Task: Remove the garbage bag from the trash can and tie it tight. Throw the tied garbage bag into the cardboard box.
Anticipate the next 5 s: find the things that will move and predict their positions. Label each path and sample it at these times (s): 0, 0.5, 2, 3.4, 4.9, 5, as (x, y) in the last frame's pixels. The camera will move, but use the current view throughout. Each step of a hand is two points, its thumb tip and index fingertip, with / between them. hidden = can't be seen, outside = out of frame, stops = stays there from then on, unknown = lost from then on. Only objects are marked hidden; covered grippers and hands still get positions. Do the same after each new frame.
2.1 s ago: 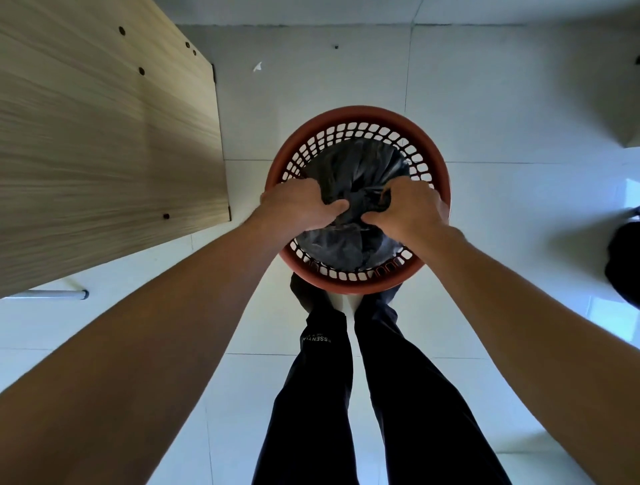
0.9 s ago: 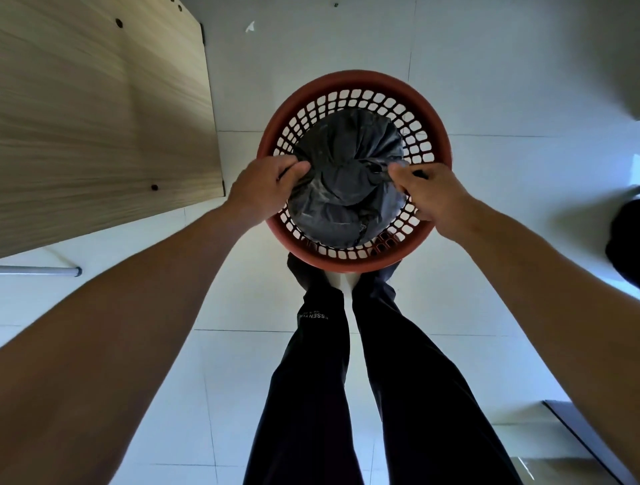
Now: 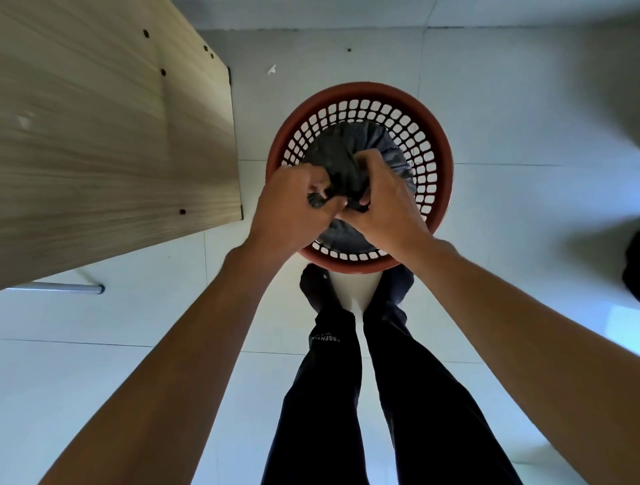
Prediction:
filled black garbage bag: (355, 180) (348, 174) (336, 178) (419, 58) outside outside
left hand: (345, 196)/(334, 191) (276, 170)/(276, 160) (268, 185)/(252, 174) (284, 141)/(273, 111) outside outside
right hand: (331, 207)/(348, 172) (306, 213)/(312, 175) (318, 196)/(324, 192) unknown

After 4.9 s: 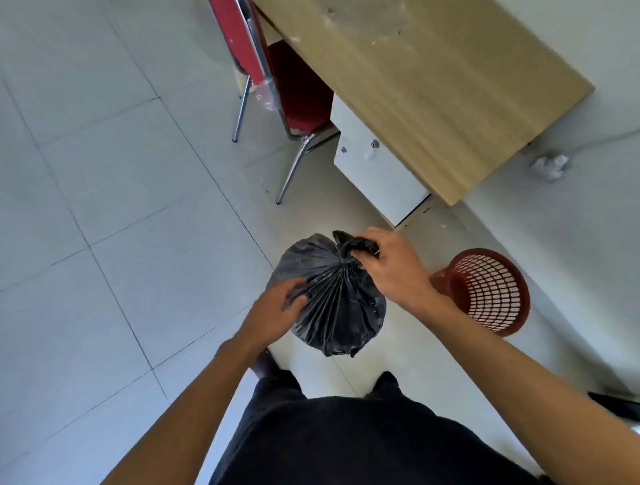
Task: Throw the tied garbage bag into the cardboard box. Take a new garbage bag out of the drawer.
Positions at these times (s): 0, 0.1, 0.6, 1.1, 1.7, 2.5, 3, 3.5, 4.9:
filled black garbage bag: (333, 295) (284, 272) (119, 140) outside outside outside outside outside hidden
left hand: (306, 296)/(308, 278) (255, 277)/(259, 262) (77, 148)/(92, 150) outside outside outside outside outside outside
right hand: (352, 250)/(344, 242) (296, 229)/(289, 222) (114, 98)/(104, 90) outside outside outside outside outside outside

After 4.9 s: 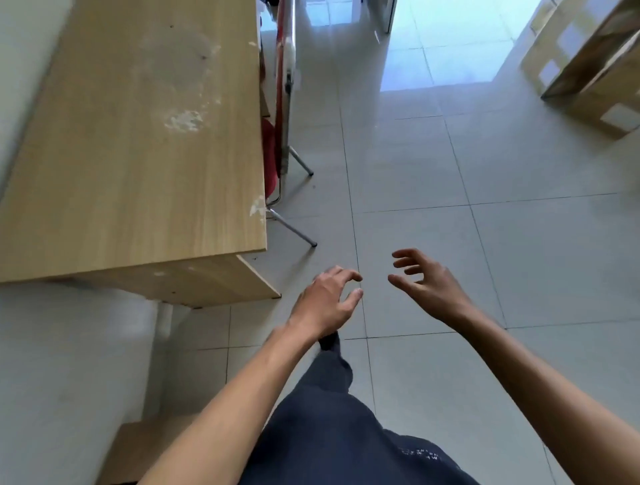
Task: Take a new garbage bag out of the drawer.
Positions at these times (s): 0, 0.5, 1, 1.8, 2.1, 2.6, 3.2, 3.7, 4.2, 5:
new black garbage bag: hidden hidden hidden hidden hidden hidden outside outside (262, 12) (298, 7)
white desk drawer: hidden (254, 3) (254, 3) (254, 3) (254, 3) (257, 3) (266, 12) outside stops
left hand: (360, 289)/(360, 279) (405, 101)/(406, 100) outside outside/(283, 3) outside/(296, 10) (326, 11)/(318, 23) (318, 13)/(309, 26) (305, 5)/(297, 16) (316, 8)/(310, 21) (312, 2)/(311, 1)
right hand: (389, 277)/(393, 258) (430, 102)/(435, 93) outside outside outside (260, 10)/(268, 18) (282, 18)/(284, 24) outside/(266, 2) (278, 22)/(269, 35) outside

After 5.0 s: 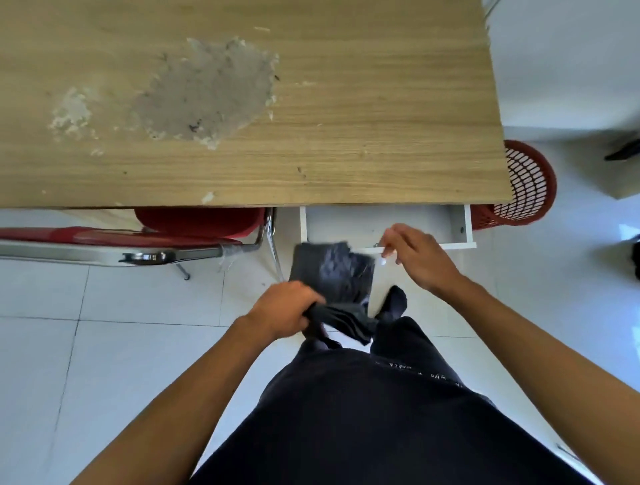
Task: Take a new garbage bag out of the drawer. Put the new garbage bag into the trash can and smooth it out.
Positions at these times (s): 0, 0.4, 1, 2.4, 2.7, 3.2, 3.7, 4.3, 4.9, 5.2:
new black garbage bag: (335, 286) (335, 303) (323, 305) outside outside outside outside (618, 126) (523, 167) (505, 161)
white desk drawer: (387, 229) (386, 230) (380, 208) hidden hidden hidden hidden hidden hidden hidden
left hand: (306, 312)/(318, 311) (309, 312)/(318, 303) (301, 314)/(313, 312) outside outside (596, 80)/(556, 80) (623, 89)/(629, 88) (604, 106)/(597, 105) (504, 153)/(502, 154) (490, 135)/(487, 131)
right hand: (385, 231)/(382, 247) (366, 274)/(383, 257) (367, 232)/(382, 209) outside outside outside outside outside (564, 151)/(557, 154) (533, 145)/(542, 134)

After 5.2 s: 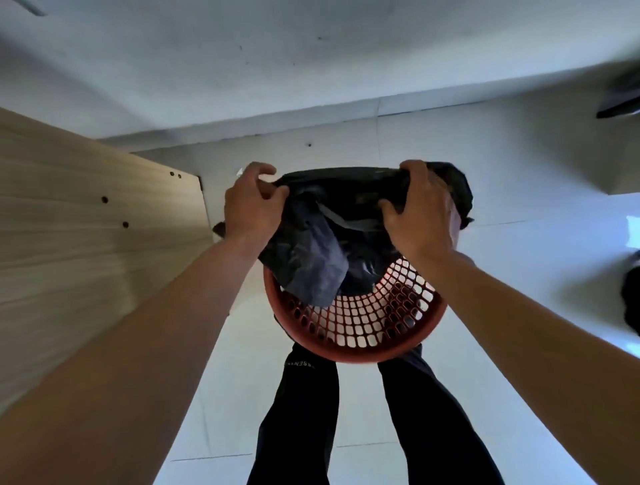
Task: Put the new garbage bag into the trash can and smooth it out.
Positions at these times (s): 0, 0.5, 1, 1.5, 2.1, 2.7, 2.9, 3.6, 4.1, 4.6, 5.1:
new black garbage bag: (340, 228) (349, 228) (354, 241) (359, 250) (374, 294) (347, 258) (343, 259) (353, 203) (372, 183) (378, 205) (375, 210)
red plastic mesh trash can: (355, 285) (355, 285) (355, 285) (355, 285) (373, 327) (347, 283) (342, 279) (350, 227) (358, 221) (356, 226) (356, 226)
left hand: (286, 186)/(279, 176) (284, 218)/(285, 213) (284, 287)/(283, 285) (304, 264)/(275, 276) (293, 341)/(283, 346) (279, 321)/(271, 315) (273, 324)/(271, 326) (272, 250)/(267, 253) (281, 199)/(277, 199) (362, 223)/(352, 202) (374, 242)/(360, 241)
right hand: (383, 198)/(405, 164) (370, 211)/(391, 179) (449, 229)/(443, 245) (434, 307)/(469, 264) (457, 352)/(483, 328) (439, 334)/(428, 325) (430, 327)/(427, 331) (434, 241)/(418, 247) (452, 201)/(433, 190) (440, 218)/(465, 211) (416, 226)/(417, 229)

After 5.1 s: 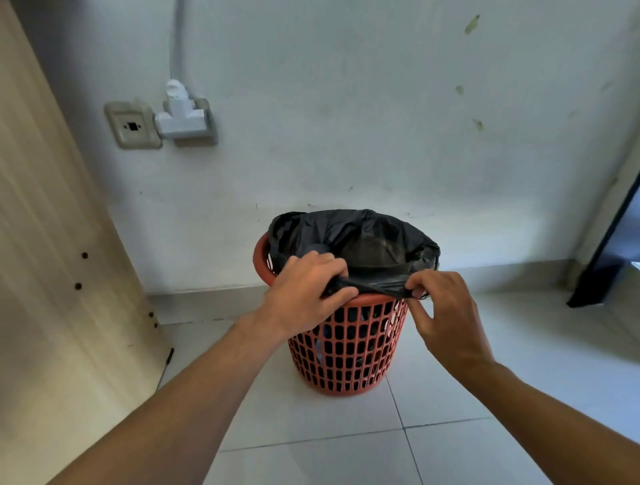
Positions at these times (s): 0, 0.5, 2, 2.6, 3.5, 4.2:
new black garbage bag: (353, 250) (356, 259) (341, 256) (342, 259) (339, 254) (338, 266)
left hand: (359, 287)/(342, 287) (335, 304)/(339, 298) (358, 312)/(357, 308) (317, 289)/(327, 262) (333, 308)/(326, 292) (308, 340)/(306, 337)
right hand: (411, 301)/(409, 289) (394, 324)/(389, 316) (396, 312)/(405, 311) (381, 319)/(400, 295) (352, 311)/(362, 295) (390, 351)/(394, 348)

